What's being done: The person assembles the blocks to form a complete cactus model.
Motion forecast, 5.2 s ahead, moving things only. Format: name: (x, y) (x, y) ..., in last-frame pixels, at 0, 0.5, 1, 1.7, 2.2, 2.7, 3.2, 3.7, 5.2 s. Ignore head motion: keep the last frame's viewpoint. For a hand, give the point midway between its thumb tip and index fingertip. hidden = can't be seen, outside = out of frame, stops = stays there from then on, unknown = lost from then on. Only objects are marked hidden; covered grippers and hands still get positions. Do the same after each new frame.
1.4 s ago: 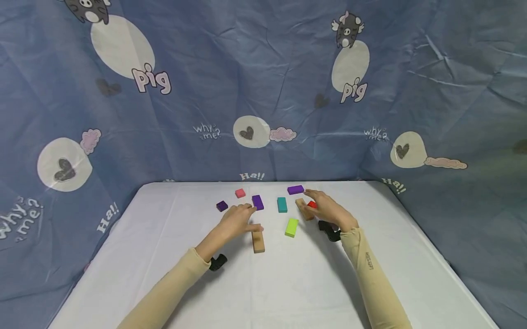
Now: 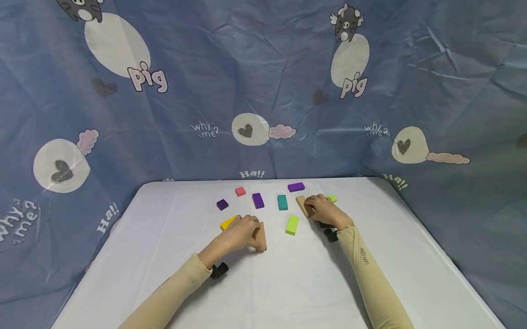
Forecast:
long natural wood block: (261, 236) (269, 238) (275, 248) (277, 261) stops
long natural wood block: (303, 207) (303, 206) (303, 206) (303, 206) (303, 206) (303, 206) (302, 207) (303, 208) (273, 224)
left hand: (256, 240) (265, 240) (271, 251) (274, 263) (273, 268) (268, 273) stops
right hand: (300, 211) (301, 211) (301, 210) (301, 210) (301, 210) (299, 206) (297, 207) (298, 207) (266, 224)

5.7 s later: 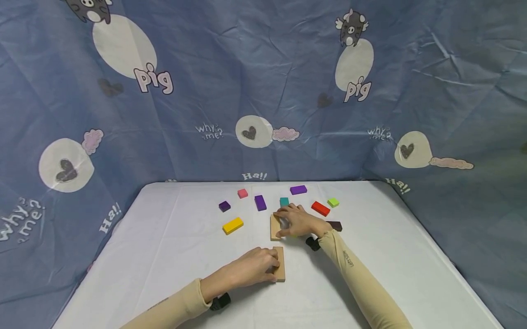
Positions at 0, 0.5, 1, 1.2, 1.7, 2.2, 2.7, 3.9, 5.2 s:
left hand: (272, 275) (272, 274) (273, 273) (272, 273) (273, 273) (275, 275) (275, 265) stops
right hand: (270, 225) (270, 228) (271, 228) (271, 230) (271, 232) (269, 235) (269, 234) (318, 198) (330, 199)

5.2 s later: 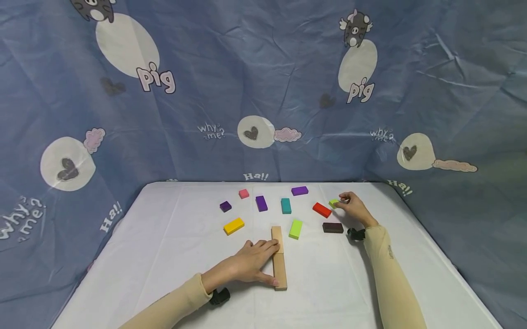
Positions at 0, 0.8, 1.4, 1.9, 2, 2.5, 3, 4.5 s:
small lime green cube: (334, 203) (335, 205) (336, 206) (325, 200) (320, 200) (289, 211) (282, 218) (276, 222)
right hand: (332, 200) (331, 205) (331, 206) (321, 200) (315, 200) (286, 211) (279, 218) (272, 221)

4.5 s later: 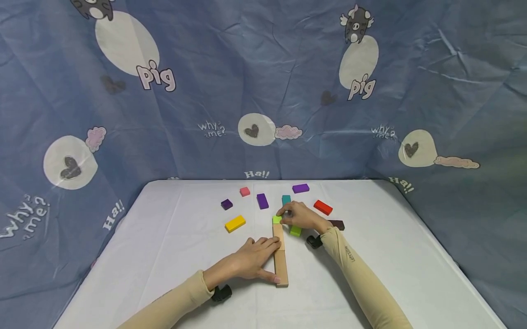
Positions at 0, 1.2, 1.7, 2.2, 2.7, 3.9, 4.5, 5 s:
right hand: (273, 219) (287, 213) (293, 224) (294, 228) (292, 229) (288, 232) (296, 224) (319, 214)

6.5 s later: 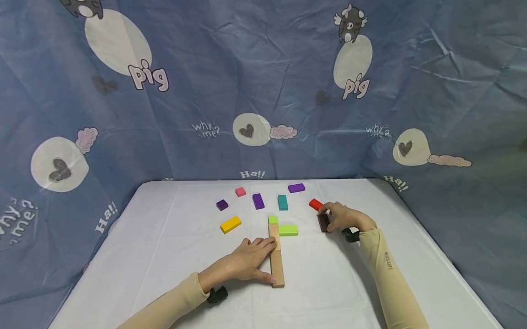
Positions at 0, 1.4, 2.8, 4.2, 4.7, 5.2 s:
dark brown block: (324, 223) (302, 217) (296, 217) stops
right hand: (319, 222) (297, 216) (290, 218) (311, 203) (313, 207) (312, 209)

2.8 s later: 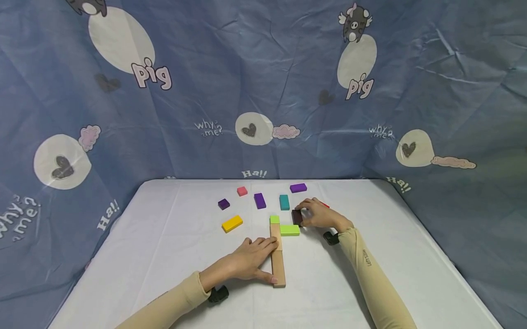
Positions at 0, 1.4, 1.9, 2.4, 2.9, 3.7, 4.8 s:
red block: (324, 206) (319, 205) (318, 206) (320, 210) (319, 209) (317, 211) (302, 200)
right hand: (292, 218) (313, 203) (315, 208) (314, 209) (315, 208) (311, 211) (297, 200)

